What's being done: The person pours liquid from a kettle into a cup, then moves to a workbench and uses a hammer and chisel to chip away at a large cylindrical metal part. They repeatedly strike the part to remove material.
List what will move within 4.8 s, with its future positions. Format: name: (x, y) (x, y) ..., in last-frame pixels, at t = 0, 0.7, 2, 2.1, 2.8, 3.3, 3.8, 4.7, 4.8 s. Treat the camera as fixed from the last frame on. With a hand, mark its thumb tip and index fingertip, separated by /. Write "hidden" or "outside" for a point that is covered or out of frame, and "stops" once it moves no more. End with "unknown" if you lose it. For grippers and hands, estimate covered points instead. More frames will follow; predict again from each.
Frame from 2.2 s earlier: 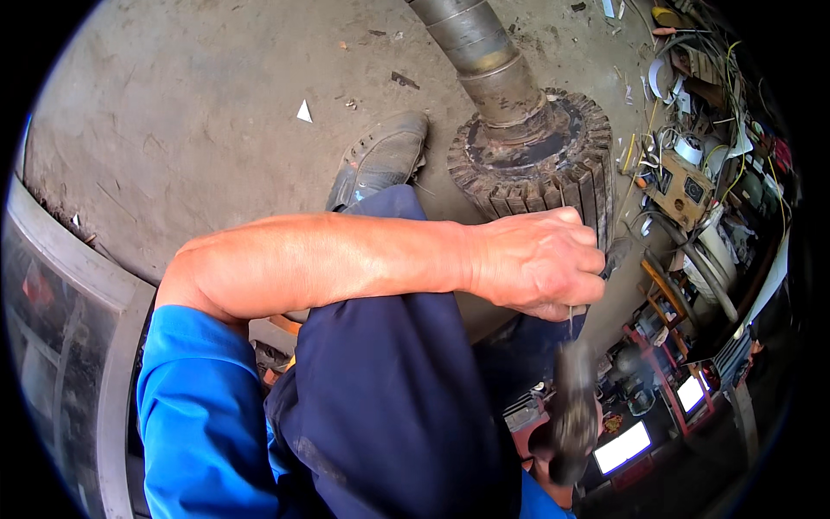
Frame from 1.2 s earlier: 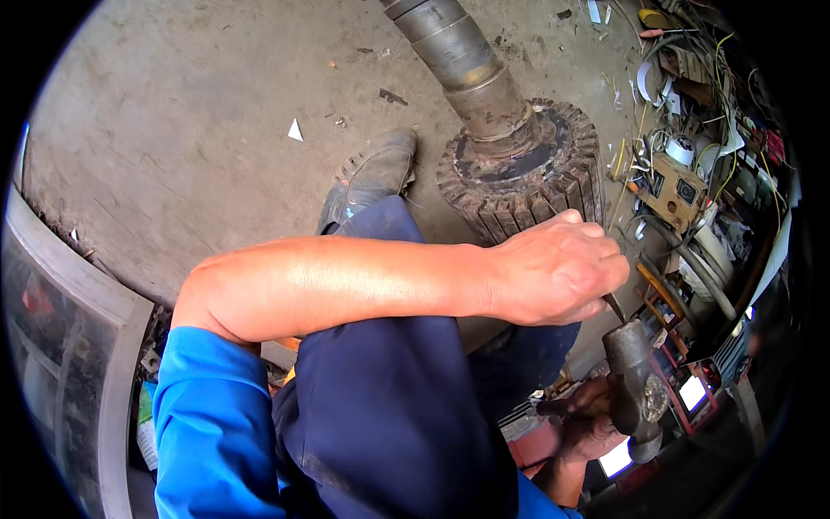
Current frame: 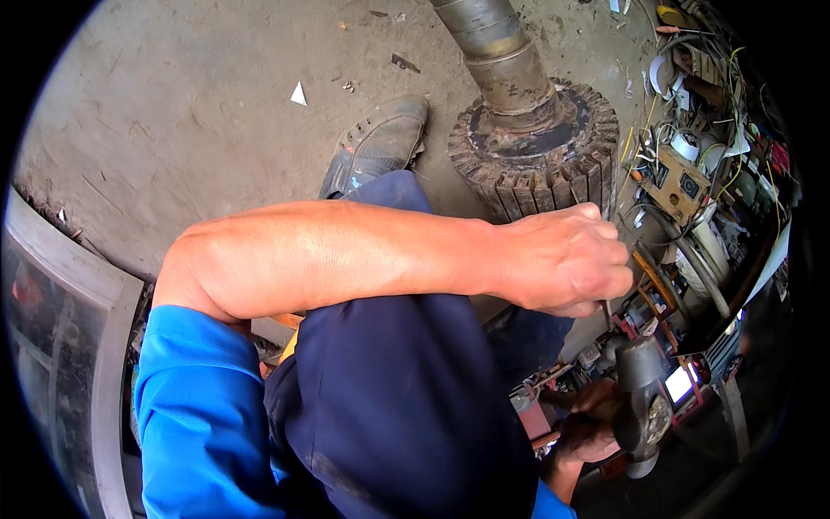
ball-peen hammer with wooden handle: (637, 409) (607, 388) (593, 423) (589, 394) (574, 422) (546, 433) (526, 428) (532, 404) (534, 427)
flat steel chisel blade: (606, 266) (601, 251) (586, 257) (593, 246) (565, 268) (555, 259) (553, 255) (564, 254) (566, 259)
left hand: (584, 308)/(591, 289) (592, 294)/(594, 275) (572, 298)/(577, 277) (577, 292)/(583, 270) (542, 326)/(552, 304) (525, 317)/(541, 295) (525, 311)/(541, 292) (548, 311)/(559, 286) (550, 312)/(561, 289)
right hand: (621, 430)/(612, 379) (596, 407)/(568, 385) (560, 413)/(570, 388) (559, 413)/(572, 386) (536, 421)/(558, 402) (528, 403)/(555, 401) (513, 409)/(536, 390) (527, 408)/(549, 389) (529, 408)/(552, 390)

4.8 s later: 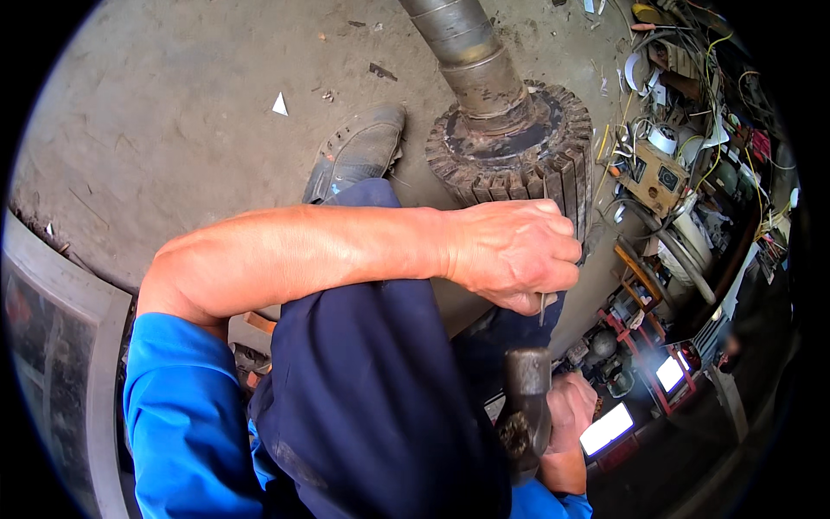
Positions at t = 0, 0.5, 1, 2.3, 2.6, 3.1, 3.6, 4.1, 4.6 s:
ball-peen hammer with wooden handle: (524, 418) (570, 422) (615, 373) (498, 391) (493, 392) (540, 397) (567, 377) (587, 357) (571, 384)
flat steel chisel blade: (543, 253) (563, 256) (580, 244) (520, 257) (520, 256) (540, 257) (552, 239) (551, 249) (552, 239)
left hand: (531, 305)/(540, 282) (544, 295)/(553, 274) (572, 287)/(576, 264) (500, 304)/(519, 285) (515, 299)/(526, 282) (540, 296)/(545, 275) (555, 281)/(556, 260) (547, 288)/(557, 265) (556, 280)/(560, 255)
right hand: (517, 400)/(538, 380) (541, 403)/(563, 389) (598, 401)/(584, 354) (493, 412)/(510, 386) (491, 411)/(511, 376) (519, 397)/(545, 376) (540, 386)/(562, 365) (544, 382)/(555, 352) (537, 377)/(547, 361)

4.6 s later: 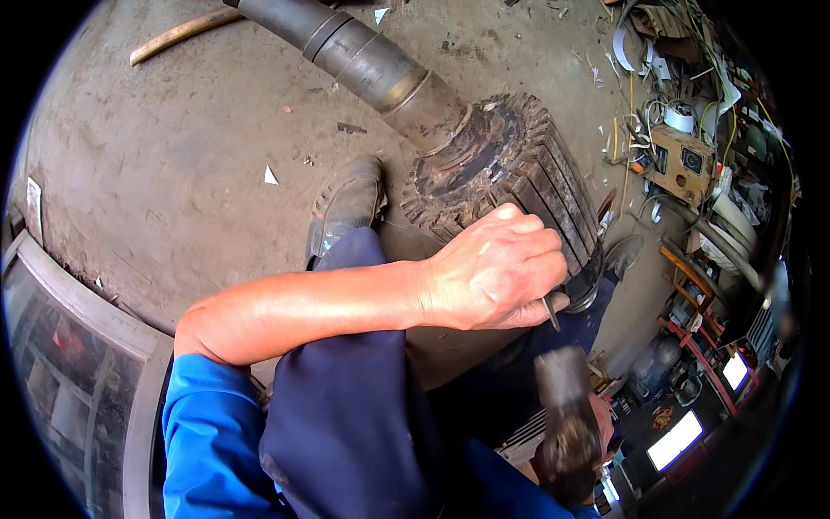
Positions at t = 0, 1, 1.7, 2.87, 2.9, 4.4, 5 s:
ball-peen hammer with wooden handle: (568, 428) (605, 401) (563, 395) (421, 329) stops
flat steel chisel blade: (530, 269) (538, 256) (520, 262) (559, 271) (560, 273) (510, 216) (541, 266)
left hand: (543, 313)/(538, 285) (563, 301)/(545, 279) (538, 305)/(541, 271) (380, 184)/(384, 170) (380, 191)/(383, 179) (381, 207)/(382, 196) (380, 203)/(382, 195)
right hand: (539, 417)/(554, 400) (591, 446)/(583, 397) (526, 418)/(541, 386) (573, 302)/(576, 297) (572, 301)/(575, 296) (538, 261)/(544, 259) (559, 290)/(563, 290)

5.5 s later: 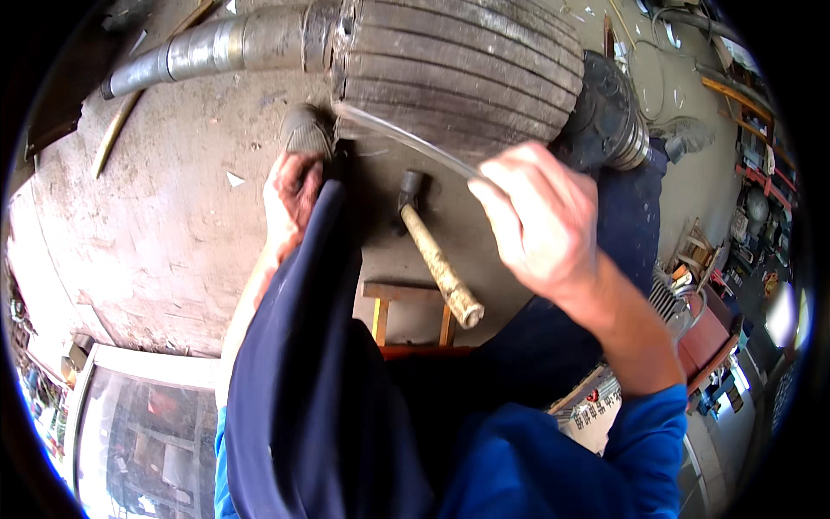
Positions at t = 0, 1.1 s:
flat steel chisel blade: (415, 143) (312, 222)
left hand: (312, 165)/(314, 158) (301, 206)/(309, 162)
right hand: (468, 189)/(480, 181) (349, 258)/(361, 260)

